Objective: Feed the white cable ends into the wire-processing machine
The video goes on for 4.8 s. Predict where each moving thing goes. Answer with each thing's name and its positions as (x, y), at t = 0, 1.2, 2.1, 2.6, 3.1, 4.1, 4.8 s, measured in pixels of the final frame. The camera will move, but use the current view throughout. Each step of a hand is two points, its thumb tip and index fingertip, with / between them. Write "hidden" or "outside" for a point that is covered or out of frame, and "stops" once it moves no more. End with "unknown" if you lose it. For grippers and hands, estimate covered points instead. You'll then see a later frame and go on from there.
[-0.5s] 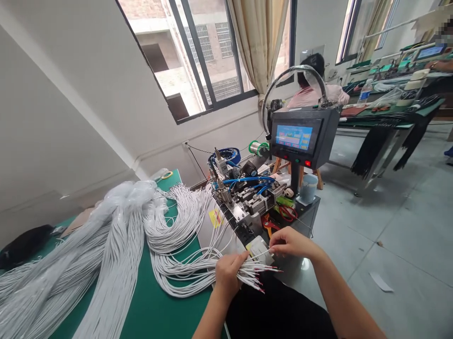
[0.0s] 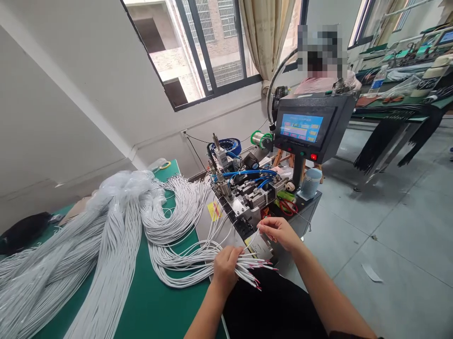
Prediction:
white cable: (250, 237) (223, 227) (222, 234) (223, 230) (224, 229) (222, 233) (215, 229)
left hand: (242, 255)/(245, 251) (235, 247)/(238, 248) (234, 251)/(240, 237) stops
right hand: (260, 227)/(259, 230) (255, 222)/(249, 225) (252, 222)/(257, 228) (252, 222)/(257, 228) (252, 223)/(258, 227) (252, 222)/(259, 228) (257, 220)/(262, 226)

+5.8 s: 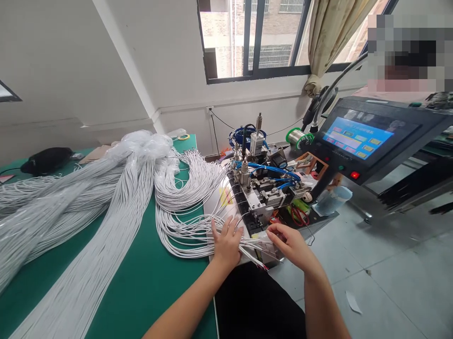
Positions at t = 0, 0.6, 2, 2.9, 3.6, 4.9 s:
white cable: (258, 234) (261, 246) (260, 243) (260, 246) (258, 232) (257, 228)
left hand: (240, 239)/(246, 229) (249, 248)/(253, 239) (253, 248)/(249, 240) (250, 245)/(249, 241) (249, 246)/(251, 238) (247, 240)/(251, 231)
right hand: (269, 233)/(267, 235) (271, 246)/(274, 254) (271, 241)/(268, 242) (268, 258)/(272, 265) (266, 224)/(263, 226) (266, 226)/(265, 227)

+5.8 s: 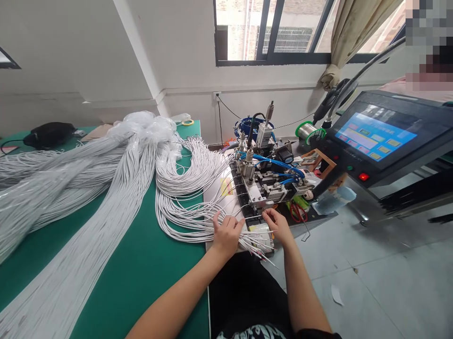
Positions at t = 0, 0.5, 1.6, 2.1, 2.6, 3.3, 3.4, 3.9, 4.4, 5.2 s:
left hand: (238, 227)/(245, 221) (239, 229)/(245, 221) (241, 224)/(240, 228) (240, 226)/(241, 229) (236, 226)/(239, 227) (236, 230)/(244, 222) (236, 230)/(244, 222) (236, 229)/(243, 218) (242, 231)/(249, 228) (249, 239)/(249, 228)
right hand: (263, 214)/(263, 217) (262, 214)/(265, 220) (265, 214)/(268, 221) (264, 214)/(267, 221) (262, 213)/(266, 221) (262, 214)/(265, 220) (262, 214)/(266, 221) (267, 214)/(269, 222) (270, 220)/(270, 226) (254, 237)/(250, 232)

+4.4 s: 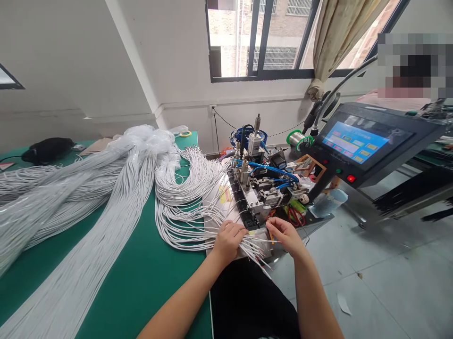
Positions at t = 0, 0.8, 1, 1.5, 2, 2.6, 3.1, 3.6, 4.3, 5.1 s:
left hand: (241, 236)/(248, 232) (248, 244)/(248, 233) (248, 245)/(249, 230) (245, 239)/(247, 237) (245, 242)/(246, 242) (246, 242)/(246, 240) (245, 242)/(247, 240) (246, 240)/(247, 240) (245, 242)/(248, 236) (245, 239)/(246, 235)
right hand: (267, 224)/(268, 229) (253, 240)/(249, 236) (260, 231)/(256, 230) (266, 221)/(263, 220) (266, 221)/(262, 220) (267, 221)/(262, 221) (267, 221)/(262, 221) (265, 221)/(261, 222) (262, 221)/(259, 221) (264, 220)/(259, 219)

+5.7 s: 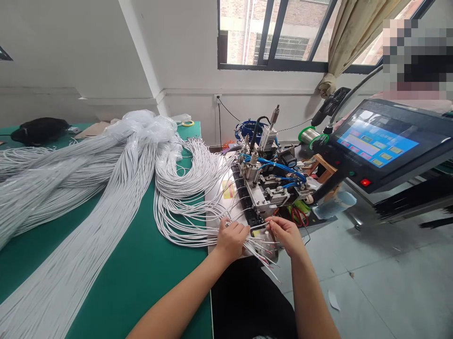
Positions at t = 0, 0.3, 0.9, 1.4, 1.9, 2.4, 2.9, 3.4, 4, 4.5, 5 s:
white cable: (258, 226) (256, 222) (255, 221) (248, 210) hidden hidden hidden hidden hidden hidden hidden
white cable: hidden hidden hidden (262, 238) (260, 230) (258, 225) (259, 223) (255, 222) (255, 227) hidden hidden
right hand: (270, 221)/(265, 222) (266, 221)/(266, 221) (266, 218)/(269, 225) (275, 241)/(274, 245) (270, 225)/(268, 226) (268, 220)/(264, 217) (267, 222)/(267, 223) (264, 218)/(269, 224) (273, 224)/(274, 230) (259, 230)/(261, 233) (266, 225)/(265, 230)

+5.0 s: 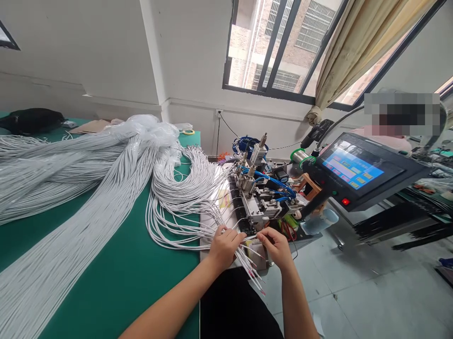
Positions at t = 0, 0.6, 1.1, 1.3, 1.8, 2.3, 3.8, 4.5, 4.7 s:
right hand: (259, 234)/(258, 239) (267, 239)/(267, 247) (264, 237)/(266, 244) (264, 233)/(265, 240) (260, 230)/(260, 235) (257, 228)/(260, 234) (258, 228)/(257, 231) (258, 227)/(261, 236) (258, 227)/(262, 235)

